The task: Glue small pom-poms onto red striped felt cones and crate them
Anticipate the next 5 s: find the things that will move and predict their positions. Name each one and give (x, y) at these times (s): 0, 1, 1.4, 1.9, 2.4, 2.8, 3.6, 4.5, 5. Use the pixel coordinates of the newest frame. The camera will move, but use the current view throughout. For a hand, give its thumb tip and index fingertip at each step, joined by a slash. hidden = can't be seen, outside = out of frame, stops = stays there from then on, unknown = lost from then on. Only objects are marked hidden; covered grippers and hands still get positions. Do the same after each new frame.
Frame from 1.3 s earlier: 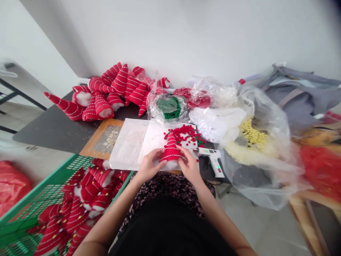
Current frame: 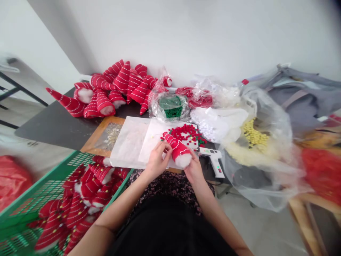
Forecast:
red striped felt cone: (178, 151) (172, 146) (174, 145) (173, 148) (172, 149) (173, 151) (174, 148) (174, 145) (174, 143)
left hand: (171, 150)/(171, 153) (170, 152)/(172, 144) (171, 137)/(172, 137) (172, 157)/(169, 145) (164, 149)/(165, 143) (168, 143)/(172, 139) (172, 140)/(174, 138) (175, 150)/(174, 145) (171, 153)/(174, 144)
right hand: (182, 153)/(180, 145) (179, 152)/(177, 145) (179, 137)/(175, 137) (180, 157)/(179, 155) (180, 154)/(177, 148) (178, 155)/(177, 148) (181, 147)/(179, 141) (176, 152)/(175, 141) (193, 152)/(193, 146)

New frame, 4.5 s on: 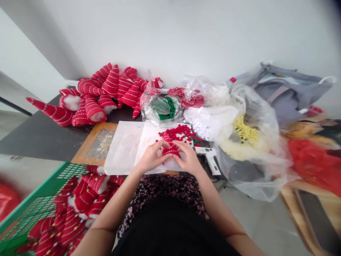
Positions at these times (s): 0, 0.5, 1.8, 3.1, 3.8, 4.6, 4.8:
red striped felt cone: (170, 148) (169, 147) (169, 154) (165, 156) (171, 154) (176, 152) (176, 153)
white glue gun: (209, 155) (209, 155) (212, 153) (212, 149) (212, 149) (216, 157) (202, 156)
left hand: (171, 153)/(169, 148) (167, 156)/(169, 147) (175, 159)/(172, 151) (158, 168)/(169, 158) (168, 163)/(167, 151) (167, 148)/(161, 146) (175, 143)/(167, 140)
right hand: (172, 155)/(170, 144) (189, 153)/(189, 147) (208, 162)/(212, 160) (178, 152)/(173, 151) (199, 153)/(198, 152) (202, 164)/(201, 162) (192, 163)/(190, 161)

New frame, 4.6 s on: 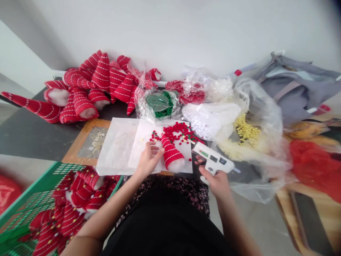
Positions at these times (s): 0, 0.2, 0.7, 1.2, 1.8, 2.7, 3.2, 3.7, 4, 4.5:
red striped felt cone: (172, 153) (172, 153) (162, 141) stops
white glue gun: (213, 161) (199, 159) (196, 170) (193, 170) (195, 168) (196, 165) (193, 160) (194, 159) (194, 159) (196, 159)
left hand: (162, 148)/(156, 145) (171, 143)/(163, 138) (162, 130)/(162, 127) (162, 129)/(162, 127) (161, 128)/(161, 127) (159, 130)/(161, 127) stops
right hand: (198, 166)/(198, 163) (188, 165)/(186, 162) (189, 173)/(184, 173) (187, 173)/(184, 178) (188, 172)/(185, 171) (188, 167)/(186, 166) (187, 163)/(184, 168) (188, 163)/(186, 171) (188, 162)/(185, 170) (188, 163)/(185, 165)

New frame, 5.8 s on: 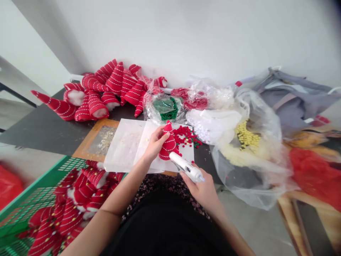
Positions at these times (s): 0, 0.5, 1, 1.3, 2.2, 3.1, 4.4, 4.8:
white glue gun: (186, 167) (192, 165) (185, 166) (186, 166) (191, 160) (199, 156) (198, 152) (195, 152)
right hand: (183, 171)/(183, 171) (188, 169)/(187, 169) (182, 169)/(181, 170) (183, 170)/(182, 171) (186, 165)/(185, 164) (191, 160)/(189, 160) (190, 156)/(188, 155) (188, 157)/(187, 155)

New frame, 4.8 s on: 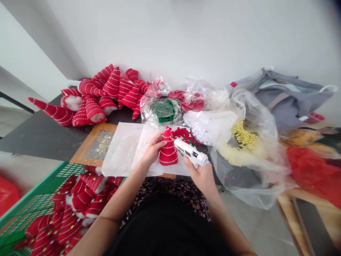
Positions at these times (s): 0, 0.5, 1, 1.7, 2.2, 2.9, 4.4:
white glue gun: (191, 154) (206, 158) stops
small red pom-pom: hidden (176, 158) (175, 158) (170, 149) hidden hidden hidden
left hand: (167, 142)/(168, 132) (160, 138)/(160, 131) (160, 139)/(161, 132) (165, 141)/(165, 132) (164, 141)/(164, 133) (161, 138)/(161, 132) (164, 139)/(163, 132)
right hand: (185, 158)/(185, 156) (203, 160)/(210, 171) (177, 158)/(173, 159) (171, 148)/(169, 150) (174, 147)/(170, 147) (218, 119)/(214, 121) (168, 153)/(170, 153)

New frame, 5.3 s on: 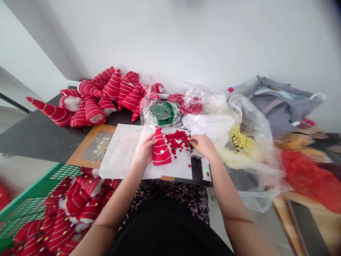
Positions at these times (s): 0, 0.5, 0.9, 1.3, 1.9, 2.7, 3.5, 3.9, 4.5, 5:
small white pom-pom: (162, 151) (160, 152) (165, 152) (164, 153) (163, 154) (161, 153) (167, 155) (168, 151) stops
handful of yellow pom-poms: hidden hidden (236, 132) (240, 134) (180, 138) (177, 145) (174, 141) (180, 144) (183, 147) (184, 149)
right hand: (192, 142)/(189, 143) (226, 125)/(224, 127) (228, 135)/(231, 136) (234, 122)/(232, 128) (176, 140)/(176, 139) (170, 147)/(170, 146) (164, 141)/(163, 143) (169, 145)/(168, 143) (171, 146)/(166, 146) (174, 146)/(168, 145)

